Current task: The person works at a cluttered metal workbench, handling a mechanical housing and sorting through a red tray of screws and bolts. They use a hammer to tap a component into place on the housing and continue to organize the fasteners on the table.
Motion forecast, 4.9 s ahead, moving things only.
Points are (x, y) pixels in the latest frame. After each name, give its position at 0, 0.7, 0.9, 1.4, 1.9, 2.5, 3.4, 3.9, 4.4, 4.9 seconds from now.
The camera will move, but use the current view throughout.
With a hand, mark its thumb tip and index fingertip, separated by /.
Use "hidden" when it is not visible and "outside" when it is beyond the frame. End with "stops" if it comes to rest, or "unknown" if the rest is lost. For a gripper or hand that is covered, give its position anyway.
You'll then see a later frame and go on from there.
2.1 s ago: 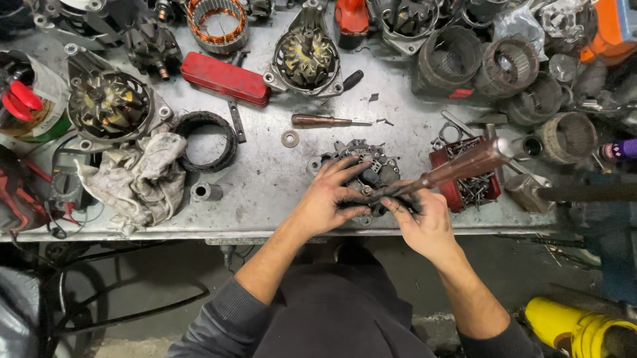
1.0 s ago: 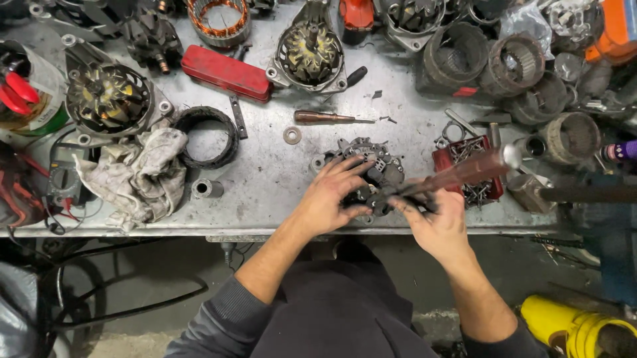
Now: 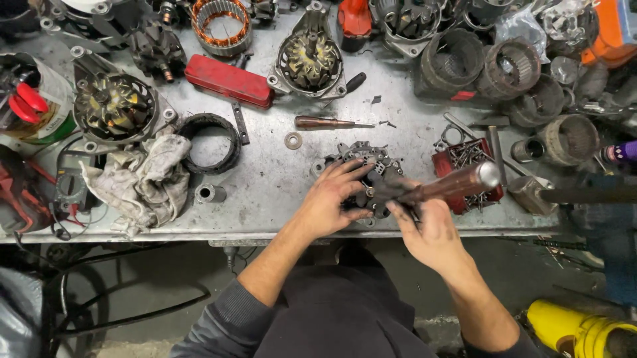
large wooden-handled screwdriver: (438, 188) (439, 187) (441, 184) (437, 180) (543, 217) (541, 198) (530, 166) stops
left hand: (371, 219)/(363, 196) (372, 217)/(362, 195) (371, 217)/(362, 195) (371, 215)/(363, 195) (380, 222)/(371, 191) (499, 223)/(500, 214) (484, 175)/(491, 148) (483, 173)/(491, 151) (478, 178)/(479, 152) (471, 177)/(475, 152)
right hand: (382, 198)/(384, 197) (385, 202)/(394, 195) (384, 202)/(396, 197) (385, 201)/(394, 196) (472, 211)/(480, 210) (530, 229)/(529, 230) (493, 208)/(499, 195) (489, 200)/(497, 189) (491, 202)/(497, 191) (492, 206)/(490, 194)

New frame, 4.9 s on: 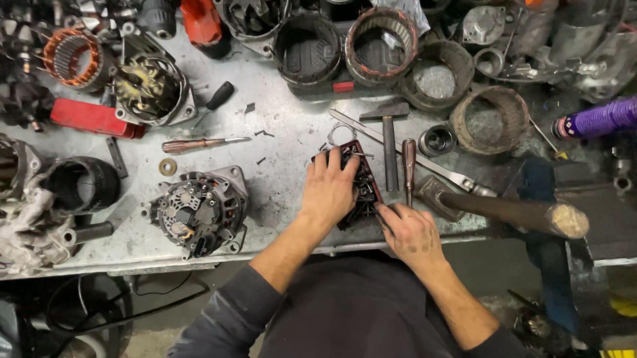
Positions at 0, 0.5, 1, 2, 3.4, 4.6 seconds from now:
handful of dark screws and bolts: hidden (335, 158) (294, 156) (284, 187) (279, 189) (279, 189)
left hand: (352, 188)/(353, 158) (341, 183)/(343, 160) (300, 162)/(294, 143) (292, 191)/(275, 180) (353, 223)/(311, 163) (327, 202)/(319, 175)
right hand: (381, 221)/(379, 206) (379, 225)/(381, 207) (379, 223)/(379, 209) (315, 227)/(318, 224) (337, 204)/(340, 182) (348, 215)/(341, 187)

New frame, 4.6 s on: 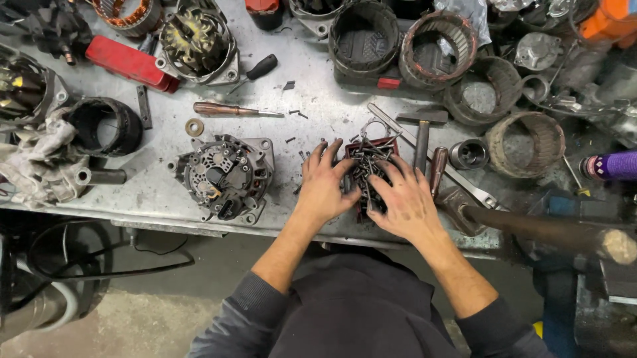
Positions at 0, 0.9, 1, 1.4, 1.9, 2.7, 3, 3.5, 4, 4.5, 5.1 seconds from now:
left hand: (355, 192)/(353, 163) (368, 182)/(371, 160) (368, 183)/(375, 152) (349, 184)/(347, 153) (352, 186)/(354, 156) (369, 186)/(371, 143) (362, 195)/(363, 180) (370, 194)/(373, 169) (371, 192)/(371, 164) (373, 191)/(373, 154) (374, 191)/(375, 159)
right hand: (372, 209)/(371, 179) (370, 204)/(371, 194) (372, 202)/(373, 194) (385, 176)/(388, 172) (389, 163)/(393, 160) (396, 168)/(394, 163) (395, 158)/(391, 152) (402, 162)/(402, 157) (396, 178)/(399, 166) (396, 188)/(398, 176) (409, 186)/(409, 178)

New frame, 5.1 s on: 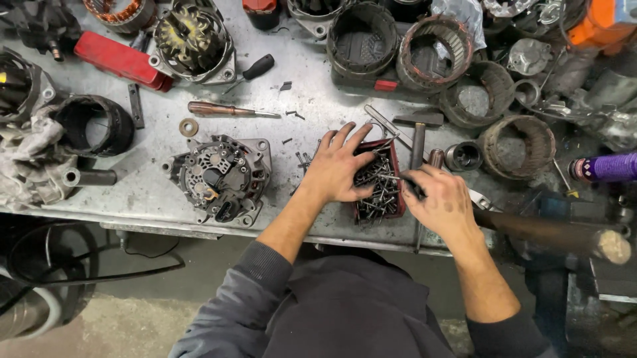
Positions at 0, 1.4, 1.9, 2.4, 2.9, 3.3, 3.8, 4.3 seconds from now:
long thin bolt: (392, 178) (405, 194) (410, 208) (409, 210) (415, 215) (412, 216) (407, 217) (405, 213)
left hand: (369, 189)/(370, 158) (383, 221)/(389, 154) (385, 218)/(391, 160) (377, 198)/(385, 174) (384, 186)/(390, 164) (377, 191)/(385, 166) (384, 180)/(388, 173) (369, 185)/(386, 168)
right hand: (403, 185)/(404, 177) (417, 202)/(418, 197) (420, 216)/(420, 212) (422, 217)/(421, 214) (428, 223)/(429, 221) (424, 225)/(425, 221) stops

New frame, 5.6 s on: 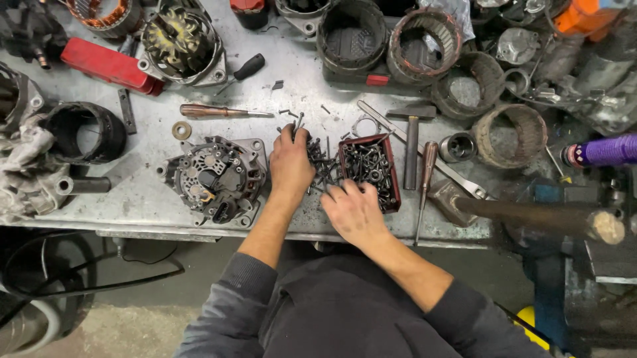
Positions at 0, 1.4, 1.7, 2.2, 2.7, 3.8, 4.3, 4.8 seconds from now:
handful of dark screws and bolts: (320, 167) (320, 167) (313, 164) (305, 153) (294, 127) (292, 137) stops
handful of dark screws and bolts: (298, 127) (289, 137) (289, 137) (294, 130) (289, 108) stops
left hand: (309, 168)/(304, 136) (310, 226)/(291, 201) (338, 221)/(326, 180) (339, 202)/(318, 164) (335, 174)/(315, 153) (353, 204)/(334, 162) (358, 204)/(357, 159) (360, 206)/(363, 177)
right hand: (326, 203)/(324, 198) (361, 219)/(372, 199) (369, 205)/(389, 182) (378, 207)/(391, 185) (378, 203)/(393, 188) (365, 195)/(363, 155) (362, 195)/(381, 143) (363, 193)/(381, 152)

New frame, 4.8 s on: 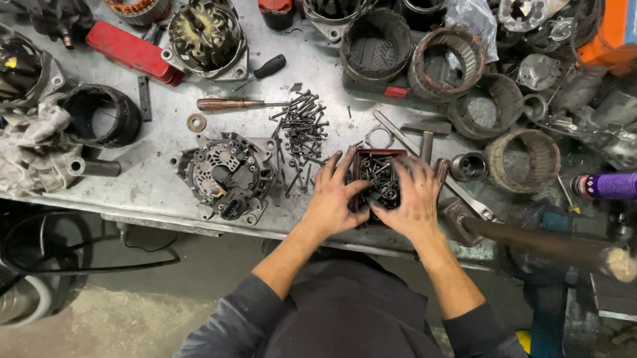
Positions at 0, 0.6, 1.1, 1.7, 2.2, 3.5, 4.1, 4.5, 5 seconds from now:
left hand: (365, 213)/(371, 184) (374, 199)/(370, 172) (369, 202)/(373, 166) (370, 203)/(371, 173) (372, 196)/(362, 172) (380, 192)/(378, 164) (386, 199)/(378, 156) (384, 200)/(380, 154) (386, 193)/(383, 159)
right hand: (369, 200)/(391, 160) (378, 190)/(397, 160) (378, 195)/(392, 156) (371, 196)/(392, 165) (373, 193)/(389, 173) (404, 189)/(408, 184) (424, 195)/(426, 191) (429, 212)/(431, 209) (426, 220)/(429, 215)

